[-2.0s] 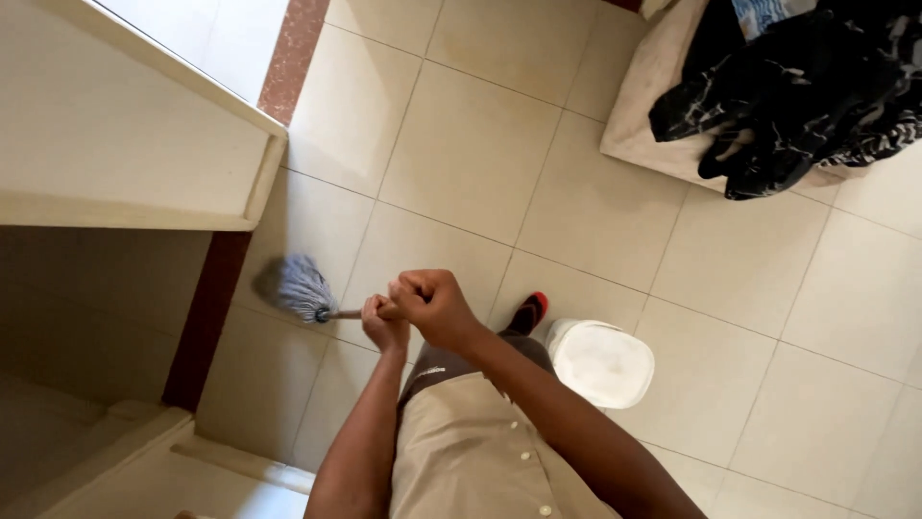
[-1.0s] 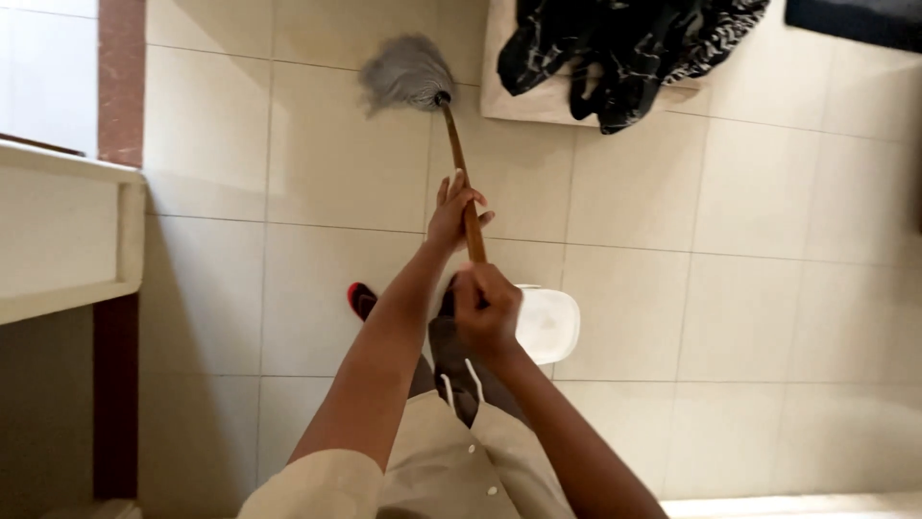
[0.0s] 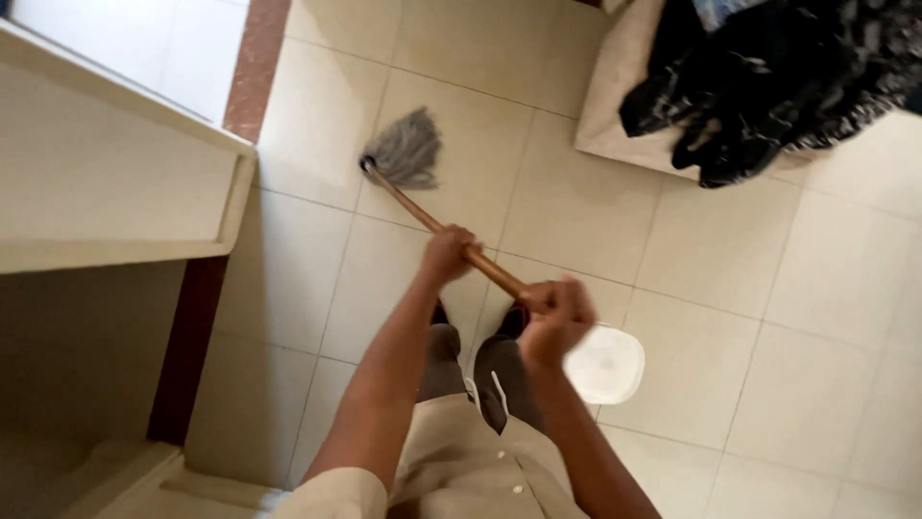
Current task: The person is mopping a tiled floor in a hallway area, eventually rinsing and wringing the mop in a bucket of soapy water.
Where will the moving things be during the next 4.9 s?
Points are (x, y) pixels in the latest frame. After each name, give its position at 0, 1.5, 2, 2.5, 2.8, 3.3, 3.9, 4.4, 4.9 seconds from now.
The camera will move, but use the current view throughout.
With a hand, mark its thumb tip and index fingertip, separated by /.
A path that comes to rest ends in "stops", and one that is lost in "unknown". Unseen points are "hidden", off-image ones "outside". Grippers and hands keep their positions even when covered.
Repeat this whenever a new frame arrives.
grey string mop with wooden handle: (426, 221) (330, 317) (279, 389) (233, 514) outside (261, 499) (349, 303) (451, 292) (408, 388)
left hand: (481, 251)/(476, 251) (395, 267)/(383, 279) (348, 332)/(341, 331) (301, 452)/(295, 455) (319, 463)/(311, 475) (306, 425)/(302, 426) (405, 275)/(397, 276) (530, 249)/(521, 250) (483, 326)/(478, 330)
right hand: (565, 278)/(553, 299) (402, 282)/(426, 303) (335, 345)/(356, 366) (266, 512)/(299, 510) outside/(317, 509) outside (368, 434)/(392, 436) (554, 241)/(566, 286) (543, 299)/(564, 327)

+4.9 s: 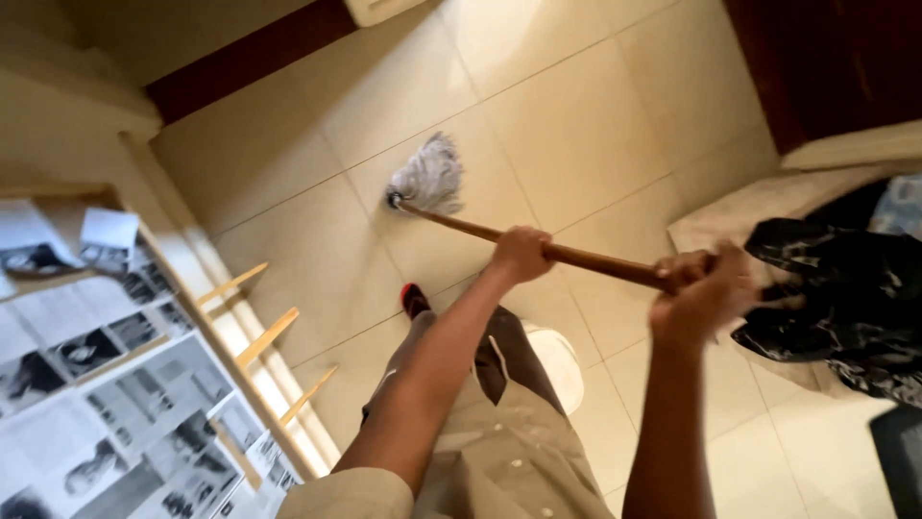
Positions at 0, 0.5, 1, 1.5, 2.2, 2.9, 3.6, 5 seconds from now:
grey string mop with wooden handle: (478, 232) (313, 275) (389, 273) (533, 160) (643, 179) (494, 247) (303, 287) (607, 309)
left hand: (554, 254)/(544, 254) (384, 270)/(375, 280) (437, 272)/(427, 258) (546, 198)/(533, 177) (655, 252)/(637, 233) (568, 284)/(545, 284) (366, 287)/(354, 294) (607, 309)/(605, 311)
right hand: (722, 241)/(718, 274) (403, 293)/(424, 321) (421, 349)/(475, 362) (513, 285)/(529, 292) (657, 270)/(648, 304) (699, 327)/(685, 369) (376, 329)/(400, 355) (569, 398)/(585, 423)

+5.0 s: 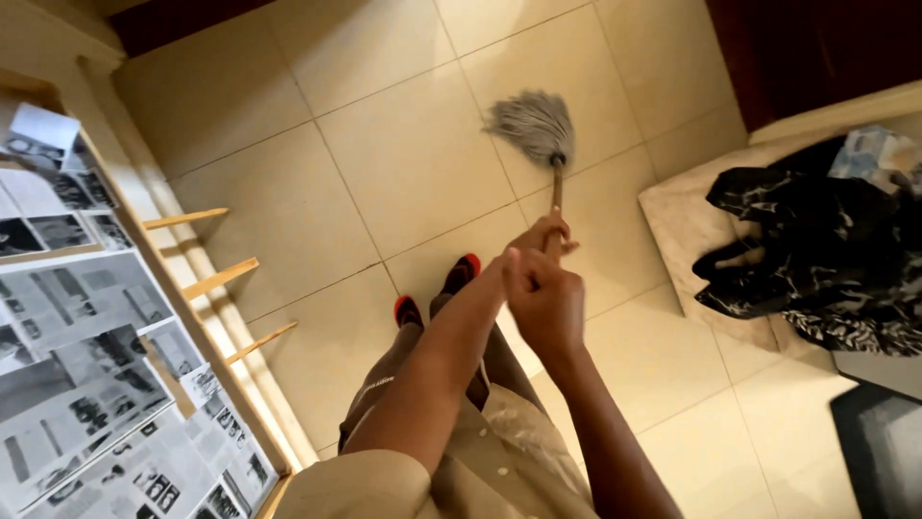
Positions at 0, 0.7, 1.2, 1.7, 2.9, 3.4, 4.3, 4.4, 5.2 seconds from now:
grey string mop with wooden handle: (558, 199) (471, 265) (354, 232) (269, 281) (441, 464) (445, 460) (421, 287) (455, 281) (528, 319)
left hand: (563, 224)/(562, 229) (540, 300)/(531, 303) (422, 243)/(417, 247) (340, 259)/(333, 281) (463, 380)/(455, 384) (462, 372)/(458, 372) (485, 295)/(443, 271) (509, 297)/(476, 268) (593, 329)/(594, 325)
right hand: (506, 258)/(522, 285) (652, 352)/(642, 404) (449, 287)/(461, 320) (301, 351)/(352, 360) (450, 362)/(490, 358) (475, 348)/(520, 359) (466, 413)/(493, 441) (469, 415)/(493, 441) (826, 413)/(794, 437)

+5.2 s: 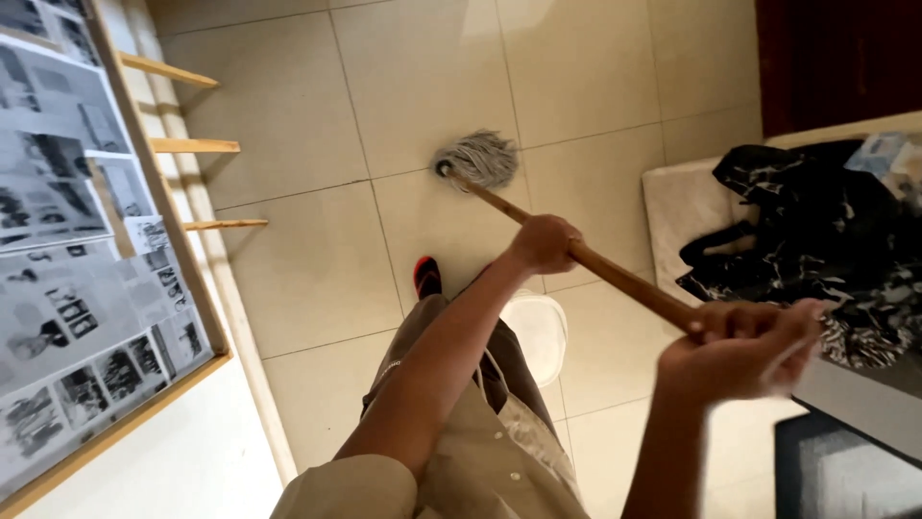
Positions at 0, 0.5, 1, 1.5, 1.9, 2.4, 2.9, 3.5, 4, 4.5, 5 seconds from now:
grey string mop with wooden handle: (513, 212) (414, 163) (313, 108) (291, 114) (268, 125) (249, 176) (279, 273) (358, 410) (334, 343) (344, 235) (383, 198)
left hand: (576, 254)/(577, 251) (456, 201)/(451, 201) (370, 127)/(355, 128) (344, 112)/(337, 129) (327, 111)/(327, 119) (310, 121)/(312, 139) (337, 187)/(332, 189) (397, 319)/(391, 327) (396, 280)/(395, 289) (412, 218)/(416, 236) (447, 213)/(421, 209)
right hand: (815, 302)/(773, 331) (544, 256)/(531, 278) (367, 161)/(399, 193) (319, 145)/(359, 172) (279, 113)/(322, 147) (211, 93)/(270, 129) (238, 68)/(300, 96) (357, 194)/(377, 207) (377, 225)/(401, 252) (473, 316)/(489, 357) (415, 370)/(421, 381)

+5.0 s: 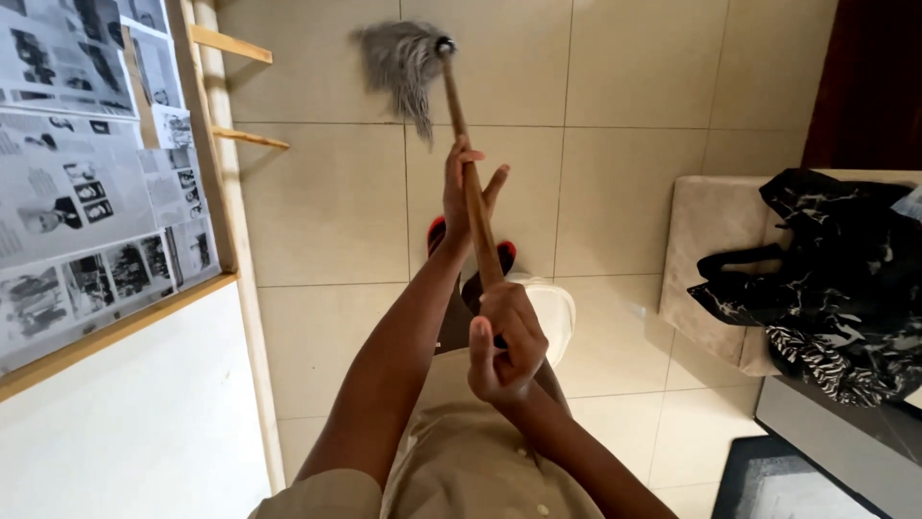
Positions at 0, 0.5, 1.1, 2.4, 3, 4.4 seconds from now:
grey string mop with wooden handle: (460, 130) (555, 197) (662, 310) (385, 434) (539, 451) (632, 465)
left hand: (505, 166)/(479, 156) (572, 230)/(550, 220) (674, 342)/(658, 337) (424, 377)/(414, 389) (519, 387)/(517, 378) (632, 462)/(615, 455)
right hand: (482, 316)/(480, 329) (506, 372)/(495, 362) (780, 480)/(740, 487) (476, 479)/(476, 505) outside outside

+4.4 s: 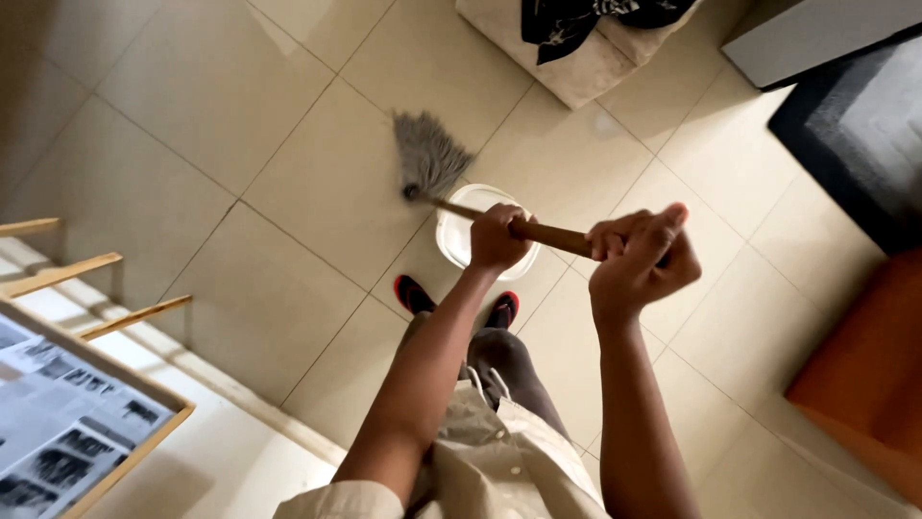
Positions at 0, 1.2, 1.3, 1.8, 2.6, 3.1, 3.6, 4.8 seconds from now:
grey string mop with wooden handle: (465, 212) (355, 452) (363, 462) (390, 445) (365, 369) (453, 340) (404, 359) (433, 453)
left hand: (535, 218)/(520, 228) (382, 395)/(387, 407) (396, 406)/(401, 420) (410, 422)/(416, 438) (409, 334)/(381, 337) (490, 305)/(478, 322) (453, 334)/(454, 339) (452, 426)/(457, 443)
right hand: (682, 212)/(628, 256) (346, 456)/(380, 465) (337, 443)/(380, 452) (300, 434)/(344, 438) (438, 509)/(464, 509) (537, 459)/(532, 462) (553, 426)/(545, 448) (370, 415)/(391, 435)

